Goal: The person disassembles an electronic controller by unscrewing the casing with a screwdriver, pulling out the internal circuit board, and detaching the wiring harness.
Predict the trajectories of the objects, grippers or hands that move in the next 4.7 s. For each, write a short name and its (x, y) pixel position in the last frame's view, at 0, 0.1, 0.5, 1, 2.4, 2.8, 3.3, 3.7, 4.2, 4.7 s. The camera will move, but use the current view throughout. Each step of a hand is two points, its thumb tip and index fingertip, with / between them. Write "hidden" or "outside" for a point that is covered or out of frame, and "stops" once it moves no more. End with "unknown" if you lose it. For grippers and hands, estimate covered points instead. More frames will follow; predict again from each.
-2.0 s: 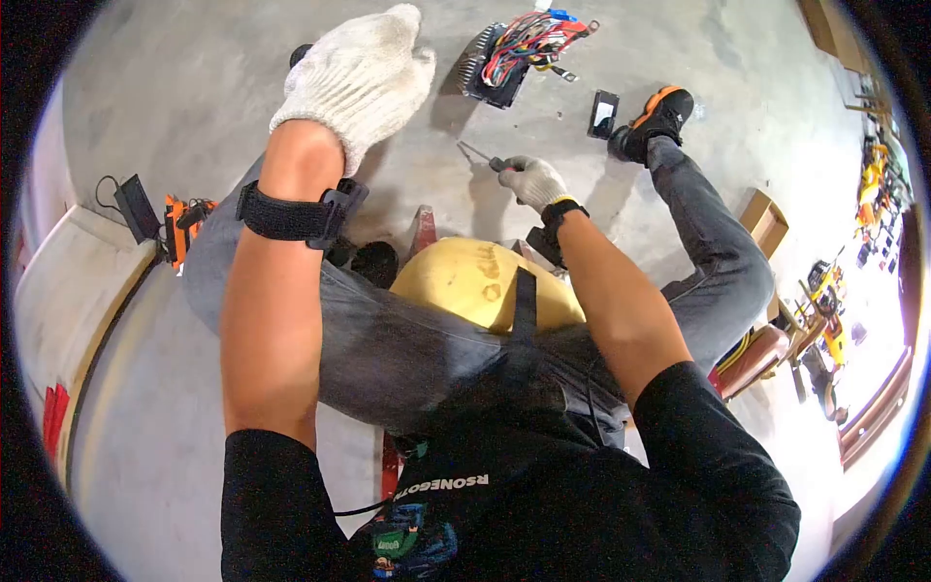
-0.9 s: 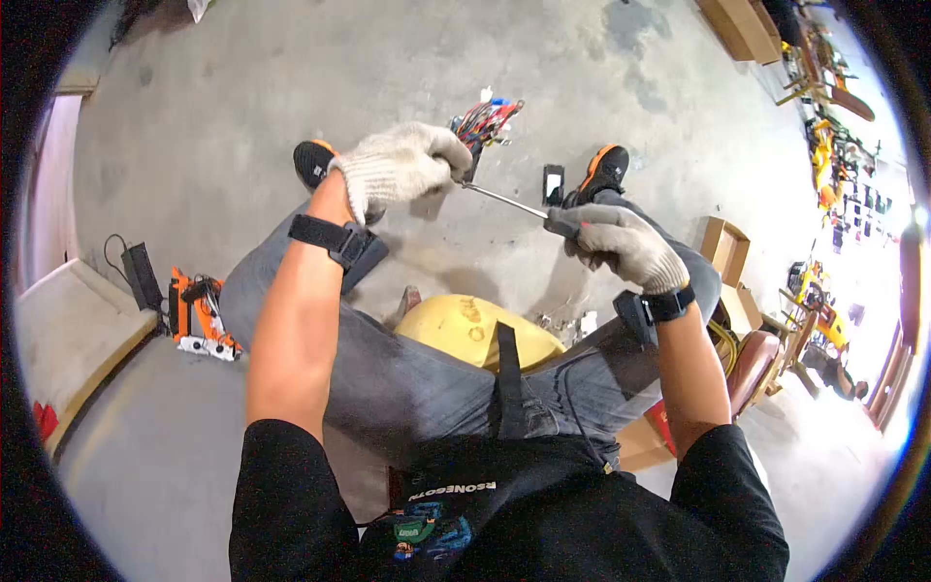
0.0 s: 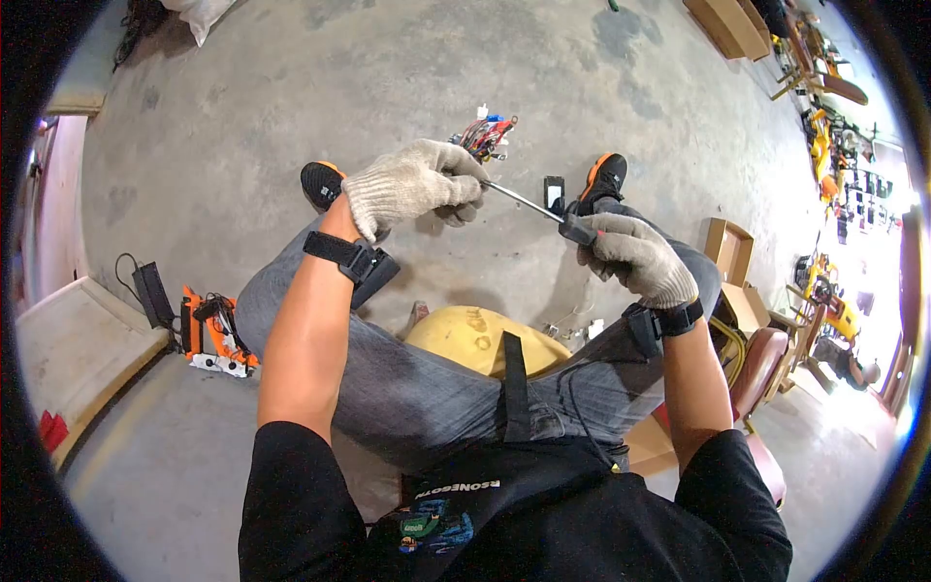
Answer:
screwdriver with black and red handle: (561, 221) (562, 222) (562, 223) (561, 224) (543, 185) (470, 201) (456, 196) stops
left hand: (478, 185)/(481, 189) (477, 186)/(479, 191) (471, 180)/(476, 186) (471, 180)/(475, 185) (426, 142)/(422, 143) (397, 153)/(394, 147) stops
right hand: (599, 239)/(571, 230) (600, 239)/(571, 229) (598, 244)/(570, 231) (596, 243)/(571, 233) (587, 203)/(585, 178) (497, 218)/(487, 193) (481, 212)/(468, 191) (480, 212)/(464, 189) stops

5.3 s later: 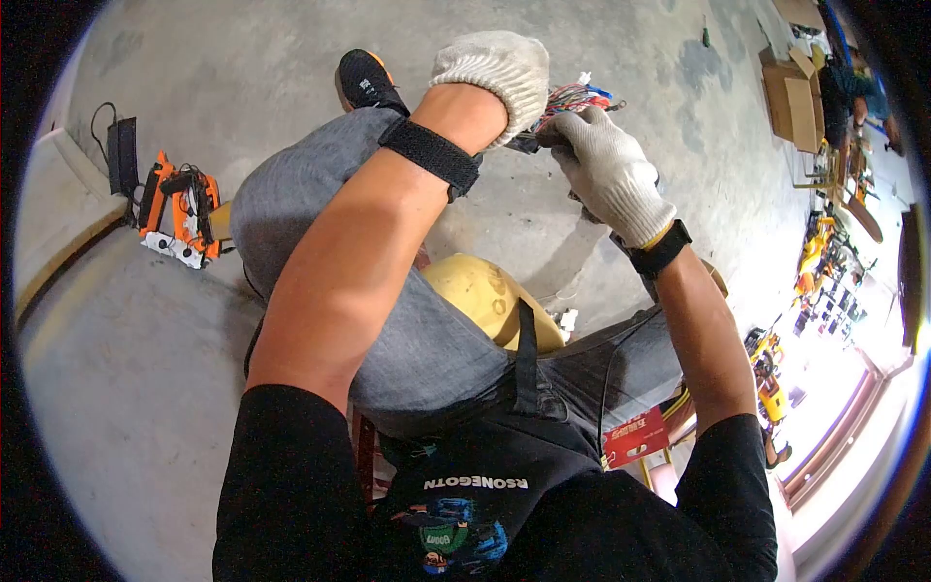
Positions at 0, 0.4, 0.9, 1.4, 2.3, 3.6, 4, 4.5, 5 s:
screwdriver with black and red handle: (543, 137) (539, 138) (539, 134) (545, 139) (536, 140) (539, 141) (536, 139) (536, 139) (583, 186)
right hand: (566, 151)/(553, 129) (556, 152)/(548, 121) (557, 150)/(559, 115) (559, 148)/(559, 115) (551, 155)/(551, 132) (553, 156)/(556, 133) (546, 156)/(551, 132) (545, 153)/(551, 131) (608, 195)/(617, 190)

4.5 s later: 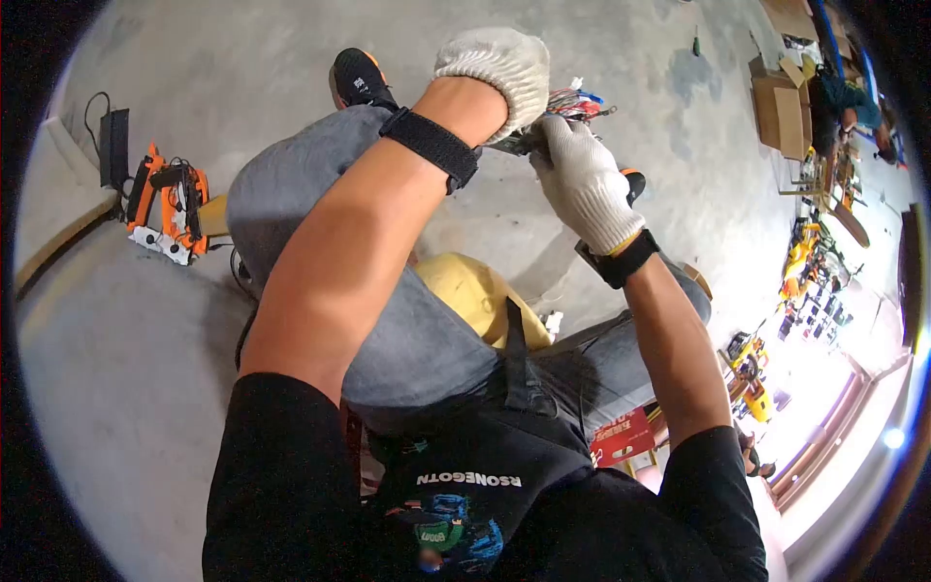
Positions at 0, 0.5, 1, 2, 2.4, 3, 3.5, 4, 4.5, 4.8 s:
screwdriver with black and red handle: (529, 140) (574, 186) (571, 208) (528, 229) (553, 219) (639, 212) (639, 211) (637, 211) (634, 221) (627, 228)
left hand: (525, 80)/(512, 73) (526, 80)/(513, 73) (534, 96)/(513, 81) (530, 112)/(517, 88) (547, 118)/(532, 101) (588, 164)/(573, 156) (591, 147)/(586, 152) (584, 147)/(581, 150) (567, 169)/(558, 170) (560, 181)/(548, 184)
right hand: (538, 153)/(544, 132) (598, 195)/(607, 191) (582, 213)/(582, 223) (535, 234)/(540, 234) (569, 226)/(568, 227) (668, 250)/(654, 223) (667, 250)/(654, 223) (666, 251)/(653, 223) (666, 249)/(654, 228) (664, 251)/(651, 236)

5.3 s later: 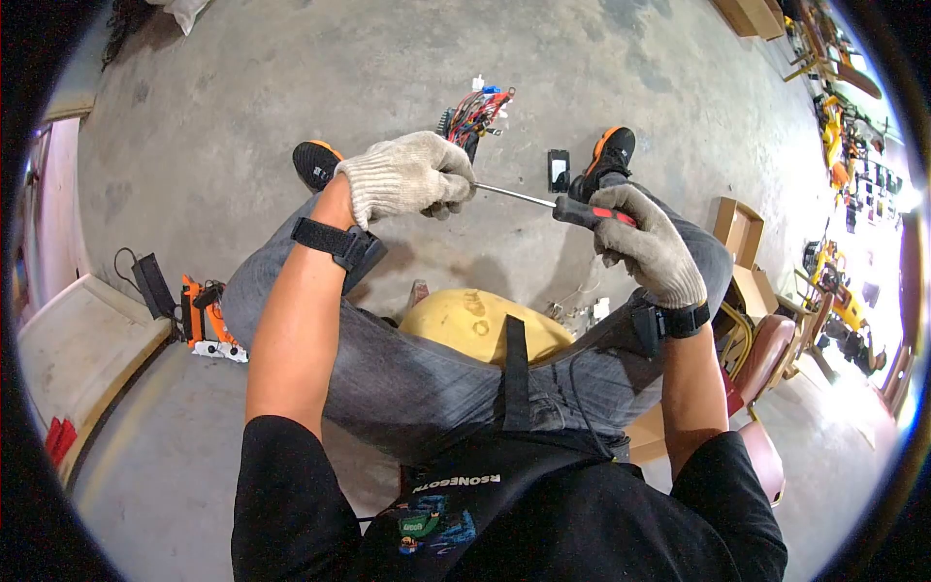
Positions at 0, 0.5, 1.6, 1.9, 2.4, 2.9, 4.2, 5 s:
screwdriver with black and red handle: (557, 207) (570, 193) (662, 170) (668, 166) (653, 165) (637, 160) (612, 158) (535, 157)
metal controller box with colored wires: (468, 121) (468, 121) (546, 111) (535, 137) (521, 149) (519, 147) (484, 149) (429, 155)
left hand: (461, 192)/(462, 200) (440, 161)/(440, 140) (488, 140)/(487, 126) (454, 119)/(447, 112) (445, 160)/(417, 158) (455, 175)/(422, 133) (450, 184)/(429, 195) (446, 195)/(432, 189)
right hand: (601, 227)/(593, 209) (613, 215)/(603, 198) (696, 201)/(673, 187) (700, 200)/(677, 188) (688, 195)/(668, 184) (675, 188)/(653, 179) (653, 184)/(634, 174) (582, 172)/(577, 159)

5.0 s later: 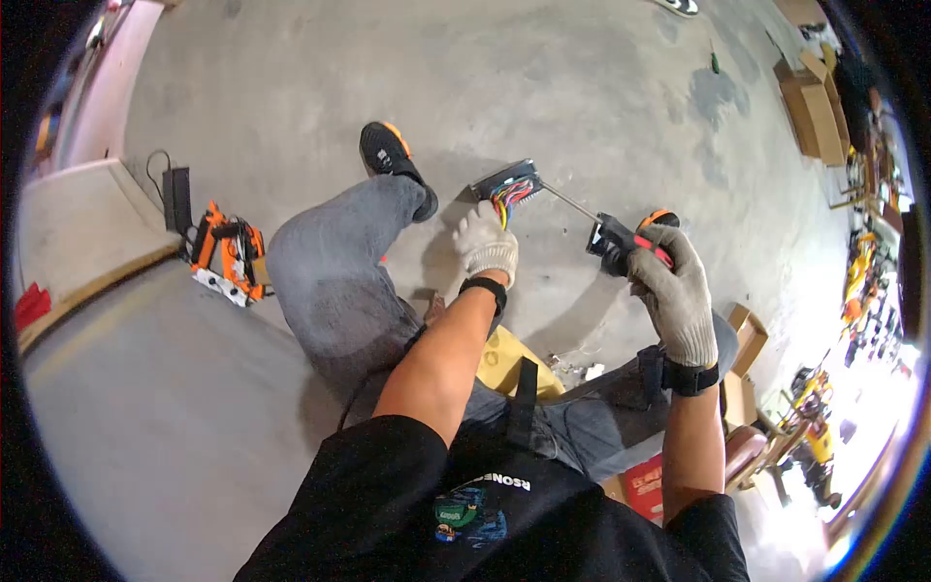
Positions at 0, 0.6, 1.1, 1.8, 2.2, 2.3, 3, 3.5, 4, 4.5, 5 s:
screwdriver with black and red handle: (602, 224) (480, 191) (478, 191) (462, 194) (461, 189) (449, 192) (447, 193) (464, 189) stops
metal controller box with colored wires: (508, 186) (499, 183) stops
right hand: (639, 253)/(636, 239) (510, 205)/(505, 175) (503, 205)/(497, 175) (486, 211)/(473, 176) (483, 197)/(470, 159) (468, 197)/(456, 159) (465, 202)/(451, 167) (491, 198)/(475, 163) (486, 201)/(478, 163) stops

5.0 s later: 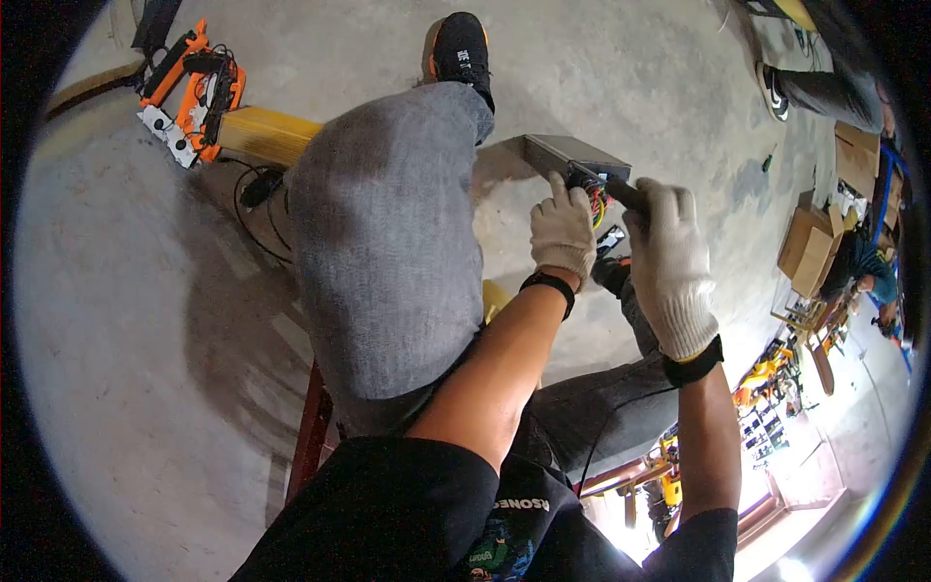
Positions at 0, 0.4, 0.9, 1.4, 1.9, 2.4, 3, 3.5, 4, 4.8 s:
screwdriver with black and red handle: (614, 188) (615, 188) (612, 193) (617, 200) (640, 300) (590, 292) (578, 275) (578, 269) (588, 273) (557, 300)
metal controller box with colored wires: (576, 162) (578, 162) (576, 160) (579, 162) (604, 183) stops
left hand: (578, 212)/(571, 196) (578, 212)/(571, 196) (580, 211)/(572, 195) (581, 212)/(573, 196) (591, 222)/(569, 196) (666, 309)/(651, 274) (600, 323)/(595, 295) (594, 310)/(581, 282) (608, 320)/(600, 290) (588, 330)/(581, 304)
right hand: (633, 212)/(650, 181) (633, 208)/(654, 181) (631, 213)/(648, 180) (637, 223)/(642, 197) (645, 312)/(635, 317) (593, 297)/(574, 307) (579, 277)/(565, 290) (578, 272)/(564, 286) (591, 277)/(577, 286) (556, 301)/(555, 317)

